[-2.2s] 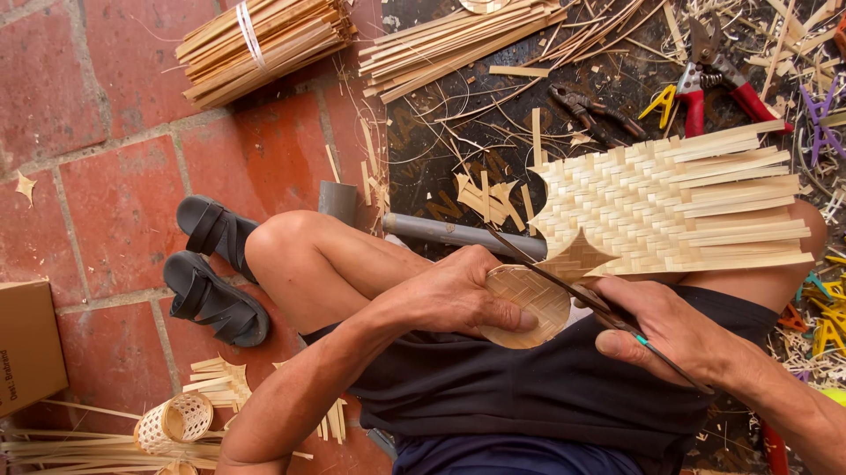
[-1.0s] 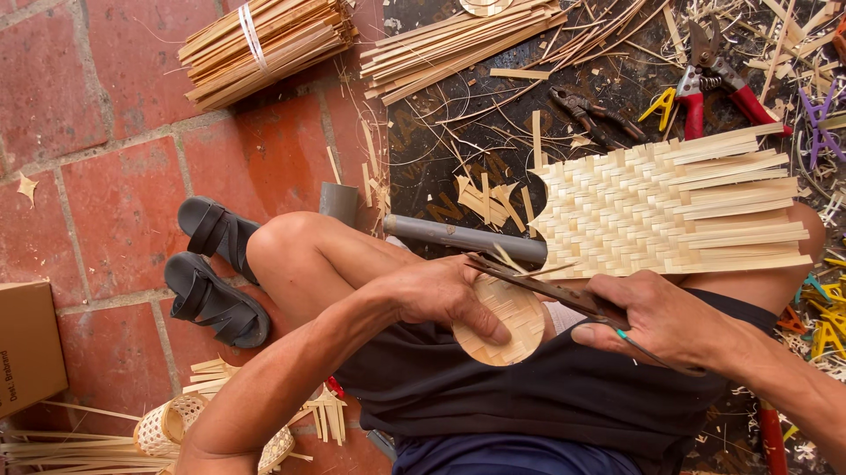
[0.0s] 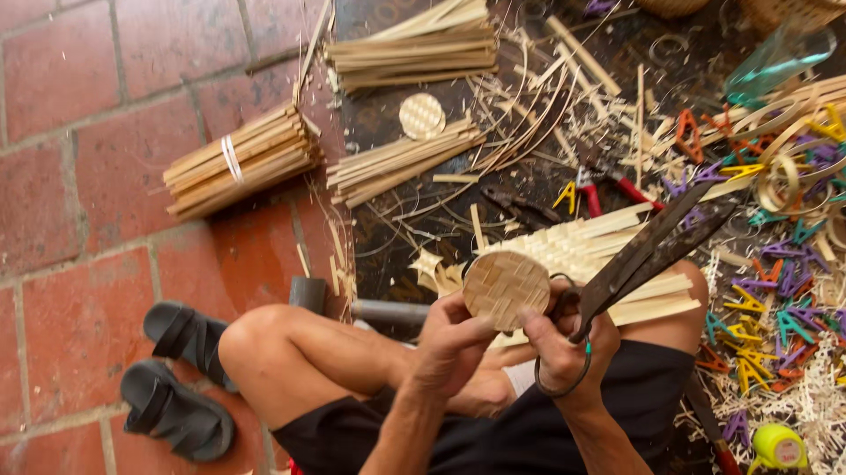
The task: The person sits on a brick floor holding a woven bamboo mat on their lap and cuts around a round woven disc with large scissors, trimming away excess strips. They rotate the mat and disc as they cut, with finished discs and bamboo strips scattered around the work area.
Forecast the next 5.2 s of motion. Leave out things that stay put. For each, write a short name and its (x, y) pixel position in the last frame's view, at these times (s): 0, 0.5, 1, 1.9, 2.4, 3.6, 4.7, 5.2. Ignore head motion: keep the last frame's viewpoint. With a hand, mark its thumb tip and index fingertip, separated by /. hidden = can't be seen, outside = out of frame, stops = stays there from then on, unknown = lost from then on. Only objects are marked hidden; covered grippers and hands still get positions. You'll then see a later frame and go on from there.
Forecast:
large metal scissors: (611, 284) (564, 296) (532, 328) (545, 337) (550, 337) (549, 330) (686, 295) (710, 311)
round woven template disc: (506, 290) (477, 294) (482, 304) (490, 321) (491, 326) (482, 333) (605, 313) (628, 311)
round woven bamboo disc: hidden hidden hidden hidden hidden hidden (414, 112) (417, 130)
left hand: (490, 310)/(506, 281) (483, 296)/(484, 278) (490, 306)/(491, 289) (499, 325)/(503, 304) (501, 334)/(504, 310) (490, 341)/(495, 319) (468, 209)/(466, 218) (511, 298)/(514, 288)
right hand: (528, 311)/(540, 288) (519, 322)/(515, 306) (513, 359)/(515, 352) (529, 376)/(528, 359) (541, 380)/(531, 339) (556, 365)/(559, 341) (631, 324)/(652, 300) (651, 324)/(660, 315)

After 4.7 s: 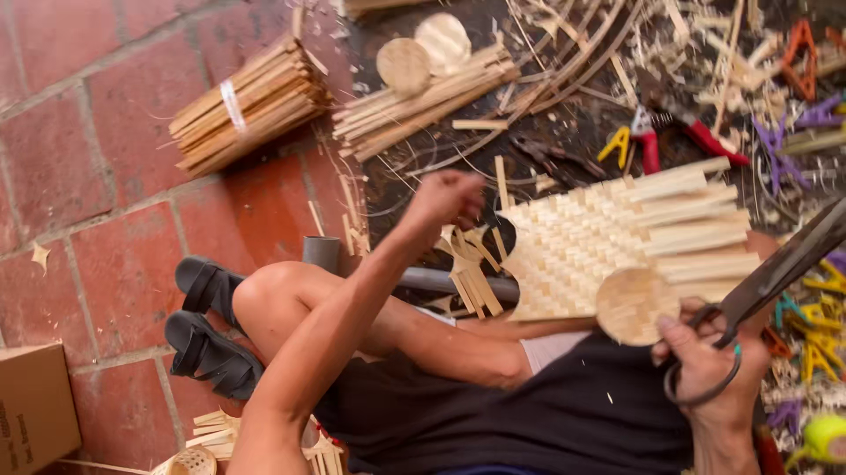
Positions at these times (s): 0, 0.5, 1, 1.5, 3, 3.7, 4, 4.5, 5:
large metal scissors: (747, 297) (776, 316) (679, 337) (633, 318) (631, 329) (625, 329) (630, 314) (640, 275) (530, 300)
woven bamboo mat: (621, 244) (621, 246) (682, 331) (685, 318) (697, 331) (697, 326) (661, 246) (510, 168) (484, 150)
round woven template disc: (637, 306) (668, 304) (616, 358) (597, 341) (596, 352) (592, 351) (580, 316) (496, 271) (486, 255)
left hand: (482, 176)/(482, 184) (527, 281)/(533, 267) (573, 319)/(583, 327) (564, 337)/(584, 340) (572, 356)/(583, 348) (592, 350)/(599, 341) (571, 302)/(572, 279) (480, 280)/(469, 244) (468, 264)/(465, 230)
right hand: (667, 324)/(700, 296) (695, 323)/(708, 313) (650, 364)/(673, 348) (618, 350)/(647, 347) (619, 360)/(653, 346) (617, 357)/(651, 346) (695, 363)/(729, 344) (554, 290)/(566, 280) (515, 365)/(504, 292)

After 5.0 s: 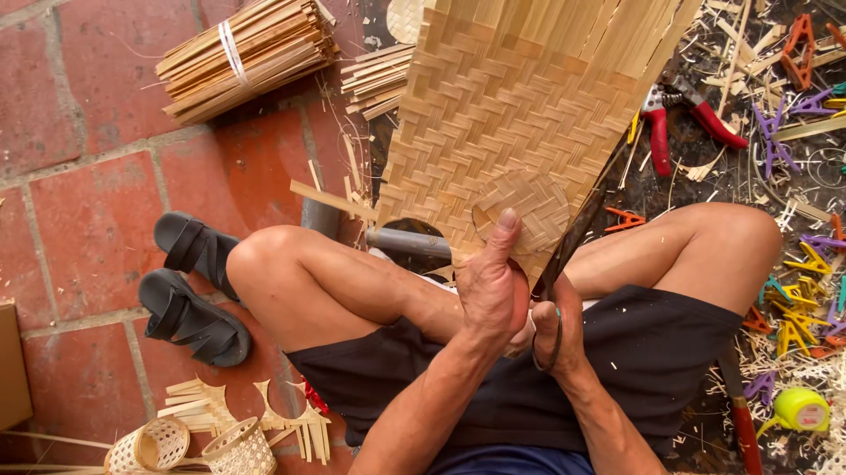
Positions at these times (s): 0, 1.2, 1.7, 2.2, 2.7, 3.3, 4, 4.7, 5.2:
large metal scissors: (560, 257) (574, 273) (586, 275) (590, 282) (592, 290) (598, 292) (600, 298) (592, 301) (599, 304)
woven bamboo mat: (522, 112) (544, 135) (569, 142) (605, 141) (638, 167) (659, 185) (671, 213) (658, 225) (659, 234)
round woven template disc: (521, 212) (533, 227) (544, 241) (546, 252) (549, 259) (551, 263) (549, 275) (537, 269) (537, 287)
left hand: (507, 218)/(498, 189) (521, 235)/(511, 211) (528, 244)/(517, 215) (533, 251)/(530, 222) (540, 258)/(538, 232) (542, 260)/(545, 231) (544, 272)/(552, 247) (535, 268)/(545, 247) (536, 281)/(547, 259)
right hand: (551, 314)/(528, 254) (560, 312)/(535, 287) (579, 324)/(550, 293) (581, 318)/(562, 315) (590, 328)/(565, 319) (598, 332)/(572, 308) (594, 336)/(589, 330) (622, 346)/(568, 320) (681, 338)/(559, 335)

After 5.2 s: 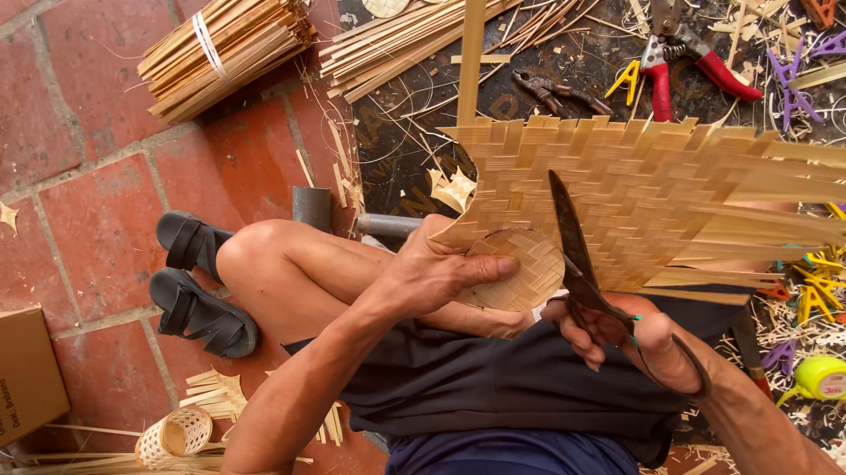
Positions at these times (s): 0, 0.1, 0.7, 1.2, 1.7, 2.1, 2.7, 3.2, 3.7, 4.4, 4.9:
large metal scissors: (584, 284) (584, 296) (575, 287) (571, 293) (566, 295) (568, 302) (599, 202) (696, 143) (693, 175) (624, 202) (544, 219)
woven bamboo mat: (641, 205) (641, 210) (629, 213) (621, 226) (597, 231) (586, 233) (563, 166) (594, 109) (630, 89) (521, 107) (580, 170)
round woven template disc: (513, 269) (509, 271) (502, 274) (491, 285) (476, 293) (469, 298) (470, 246) (522, 221) (519, 161) (422, 125) (466, 173)
left hand: (511, 263)/(524, 239) (505, 266)/(520, 241) (500, 268)/(516, 244) (495, 281)/(515, 251) (478, 291)/(499, 267) (466, 294)/(486, 279) (466, 241)/(472, 231) (358, 143)/(502, 220) (535, 214)/(534, 183) (429, 119)/(419, 98) (482, 177)/(489, 154)
right hand: (666, 317)/(548, 317) (645, 335)/(555, 313) (594, 321)/(561, 303) (579, 329)/(570, 319) (574, 343)/(566, 320) (576, 338)/(580, 323) (548, 268)/(554, 239) (575, 218)/(593, 183) (562, 173)/(582, 199) (529, 210)/(529, 195) (525, 268)/(513, 246)

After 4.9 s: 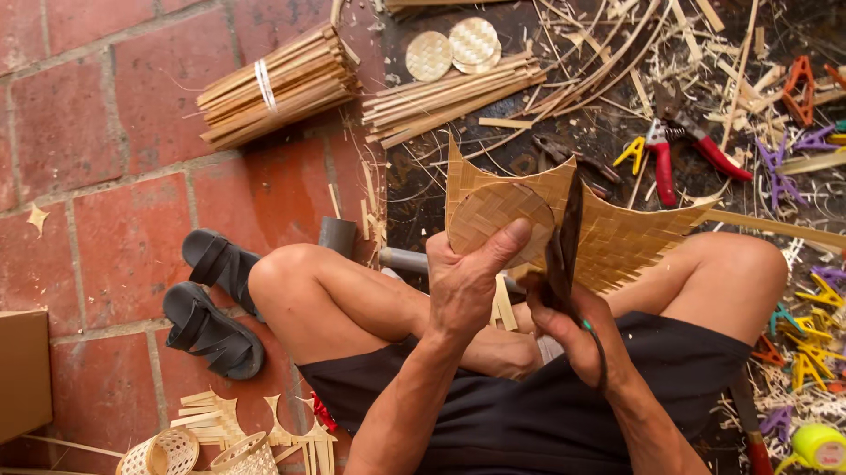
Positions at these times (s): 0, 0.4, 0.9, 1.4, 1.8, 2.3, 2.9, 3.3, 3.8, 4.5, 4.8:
large metal scissors: (560, 270) (566, 271) (573, 275) (586, 277) (595, 292) (597, 300) (605, 302) (607, 305) (613, 314) (601, 314) (596, 314)
woven bamboo mat: (601, 231) (607, 239) (612, 249) (603, 244) (601, 252) (592, 262) (571, 250) (542, 251) (513, 249) (497, 255) (497, 254)
round woven template disc: (502, 224) (515, 236) (516, 245) (522, 251) (530, 261) (531, 275) (540, 291) (540, 297) (538, 307) (525, 318) (519, 321)
left hand: (518, 228)/(522, 210) (534, 240)/(538, 223) (535, 252)/(541, 232) (541, 265)/(550, 239) (546, 278)/(560, 255) (544, 292)/(558, 274) (551, 308)/(566, 288) (548, 321)/(559, 297) (547, 334)/(555, 312) (524, 345)/(536, 308) (517, 350)/(541, 307)
right hand: (543, 313)/(531, 293) (541, 315)/(537, 288) (553, 326)/(551, 315) (565, 334)/(570, 320) (582, 344)/(576, 315) (588, 352)/(586, 335) (601, 352)/(581, 307) (612, 356)/(600, 322) (622, 354)/(583, 300) (619, 354)/(586, 311) (618, 355)/(581, 301)

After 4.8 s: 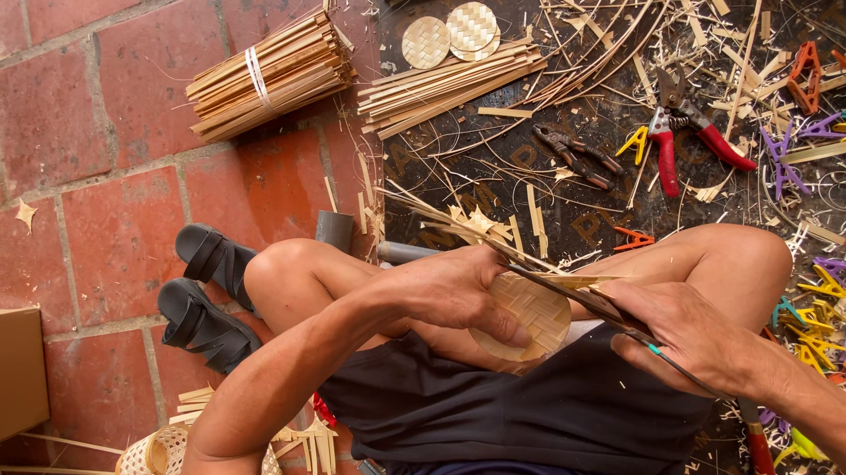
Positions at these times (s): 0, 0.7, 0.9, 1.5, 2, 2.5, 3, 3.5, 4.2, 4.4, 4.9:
large metal scissors: (598, 306) (607, 295) (605, 296) (594, 334) (596, 331) (597, 335) (637, 265) (692, 195) (766, 264) (785, 276) outside
woven bamboo mat: (496, 247) (499, 242) (492, 239) (494, 254) (529, 202) (535, 191) (535, 191) (535, 191) (535, 191) (535, 197) (602, 200)
round woven template disc: (521, 314) (518, 300) (514, 295) (513, 340) (505, 338) (504, 337) (522, 283) (590, 213) (677, 256) (693, 265) (759, 278)
round woven bamboo disc: hidden hidden hidden hidden hidden hidden hidden (478, 117) (459, 40) stops
left hand: (520, 344)/(543, 300) (522, 325)/(532, 302) (511, 321)/(528, 289) (507, 356)/(529, 324) (509, 357)/(522, 338) (512, 351)/(514, 331) (533, 299)/(534, 273) (476, 89)/(480, 102) (582, 190)/(593, 169) (581, 204)/(577, 193) (584, 136)/(576, 157)
right hand: (620, 347)/(583, 293) (619, 332)/(616, 298) (614, 334)/(616, 305) (616, 355)/(625, 322) (639, 335)/(639, 307) (641, 344)/(645, 319) (584, 309)/(588, 273) (621, 225)/(625, 212) (705, 272)/(691, 261) (724, 282)/(711, 269) (787, 299)/(802, 289)

